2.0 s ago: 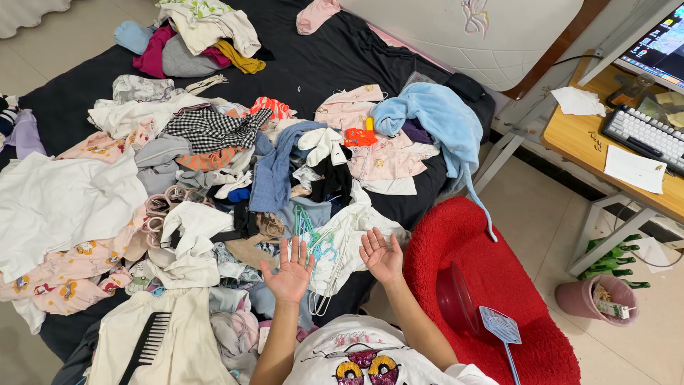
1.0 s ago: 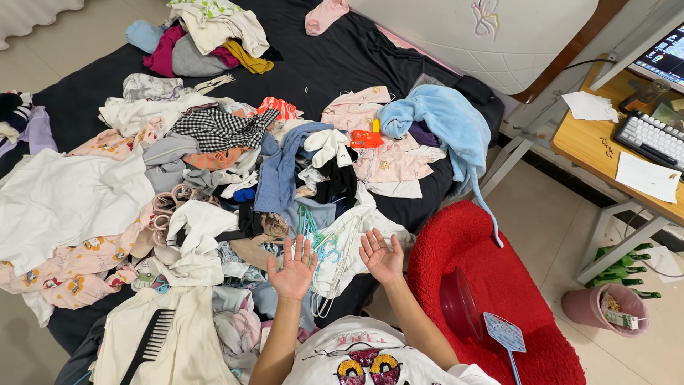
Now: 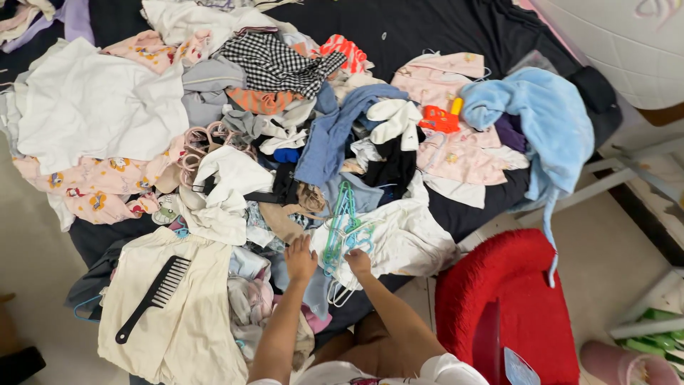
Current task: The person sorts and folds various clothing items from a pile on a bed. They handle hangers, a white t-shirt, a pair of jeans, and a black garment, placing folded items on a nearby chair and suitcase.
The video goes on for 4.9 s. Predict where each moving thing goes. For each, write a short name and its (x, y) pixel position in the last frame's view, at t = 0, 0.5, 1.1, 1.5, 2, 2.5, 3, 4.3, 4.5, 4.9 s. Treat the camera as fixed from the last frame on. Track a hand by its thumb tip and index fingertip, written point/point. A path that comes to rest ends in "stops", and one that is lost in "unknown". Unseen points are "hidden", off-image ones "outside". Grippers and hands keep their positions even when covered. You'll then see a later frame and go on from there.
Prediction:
bunch of blue and green plastic hangers: (343, 227) (343, 227) (345, 219) (351, 227) (345, 235) (425, 344) outside outside outside outside
bunch of white wire hangers: (351, 267) (346, 264) (382, 256) (397, 259) (396, 288) outside outside outside outside outside
left hand: (316, 249)/(309, 230) (319, 250)/(314, 233) (352, 251)/(342, 231) (346, 250)/(342, 241) (337, 255)/(332, 246) (412, 365)/(410, 337) outside outside outside outside
right hand: (341, 250)/(348, 248) (336, 243)/(343, 245) (380, 252)/(375, 254) (394, 259)/(388, 258) (396, 286)/(392, 284) outside outside outside outside outside

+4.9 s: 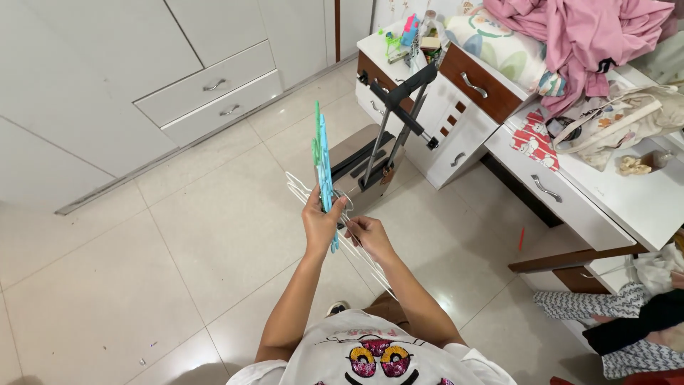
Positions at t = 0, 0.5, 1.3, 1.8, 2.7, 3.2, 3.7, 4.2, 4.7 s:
bunch of blue and green plastic hangers: (324, 171) (350, 90) (372, 97) (366, 109) (370, 130) (358, 178) (360, 163) (380, 149) (410, 134)
bunch of white wire hangers: (342, 227) (452, 102) (485, 89) (449, 88) (478, 51) stops
left hand: (344, 197)/(330, 182) (376, 111)/(365, 107) (396, 109)/(384, 106) (391, 124)/(370, 117) (383, 140)/(379, 138) (369, 189)/(361, 181) (381, 155)/(357, 148) (404, 144)/(398, 137) (434, 129)/(423, 124)
right hand: (348, 221)/(345, 226) (437, 137)/(433, 142) (459, 127)/(459, 134) (410, 115)/(407, 122) (426, 109)/(424, 102) (366, 165)/(356, 146) (379, 167)/(380, 156) (406, 178)/(400, 158) (431, 164)/(428, 142)

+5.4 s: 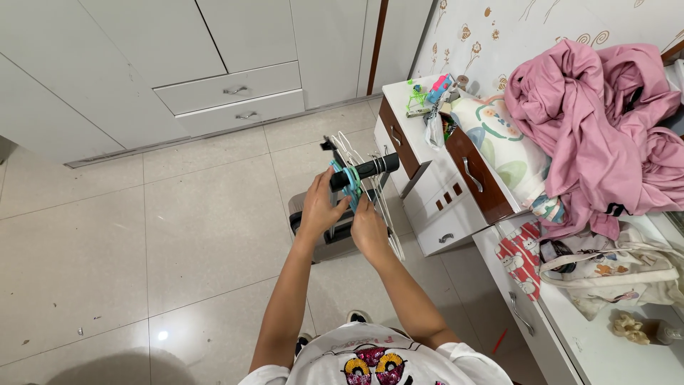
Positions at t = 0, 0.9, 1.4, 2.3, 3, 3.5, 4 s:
bunch of blue and green plastic hangers: (349, 187) (354, 183) (351, 186) (365, 213) (362, 213) (364, 212) (356, 214)
left hand: (350, 198)/(330, 165) (365, 194)/(341, 160) (360, 190)/(340, 156) (351, 192)/(340, 171) (350, 190)/(339, 167) (352, 188)/(337, 157) (356, 174)/(347, 165)
right hand: (360, 215)/(365, 195) (359, 204)/(370, 195) (364, 204)/(367, 197) (361, 191)/(366, 202) (358, 198)/(363, 207) (357, 197)/(364, 207) (356, 201)/(359, 208)

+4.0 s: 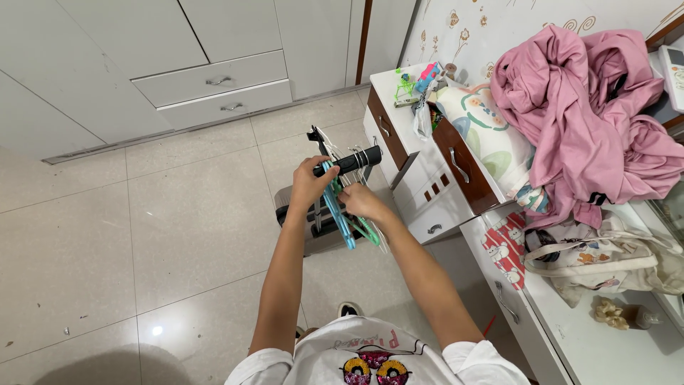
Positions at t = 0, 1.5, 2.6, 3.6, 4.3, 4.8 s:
left hand: (338, 168)/(329, 159) (341, 182)/(321, 156) outside outside outside outside
right hand: (340, 196)/(344, 202) (355, 198)/(350, 190) outside outside outside outside

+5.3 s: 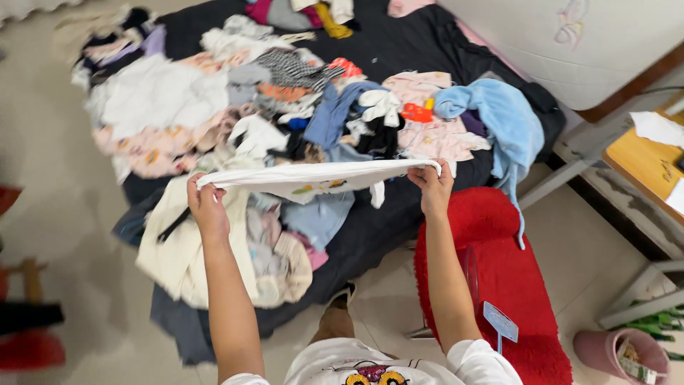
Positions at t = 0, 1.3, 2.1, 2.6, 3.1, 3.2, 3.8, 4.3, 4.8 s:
white t-shirt with colorful print: (321, 179) outside outside outside outside outside outside outside outside
left hand: (210, 184)/(208, 176) outside outside outside outside outside outside outside outside
right hand: (428, 166)/(427, 164) (37, 280)/(39, 287) outside (1, 99)/(9, 99) outside outside outside outside outside

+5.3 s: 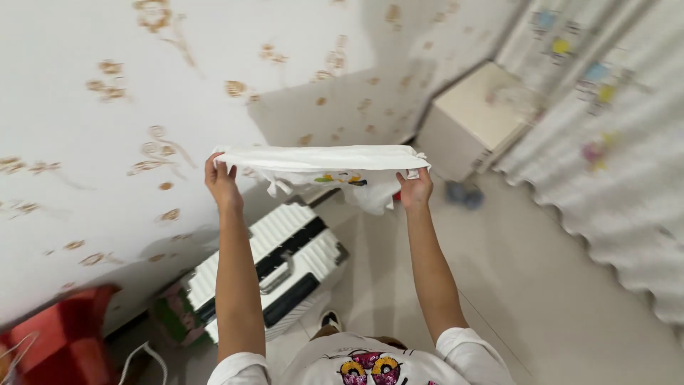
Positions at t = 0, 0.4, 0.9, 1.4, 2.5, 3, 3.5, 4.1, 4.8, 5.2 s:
white t-shirt with colorful print: (326, 171) (239, 189) (268, 272) (274, 298) stops
left hand: (220, 161)/(223, 155) (128, 230)/(127, 224) outside/(181, 378) outside outside outside outside outside outside outside
right hand: (424, 165)/(420, 158) (338, 151)/(335, 144) (365, 219)/(359, 215) (386, 302)/(373, 290) outside outside outside outside outside outside

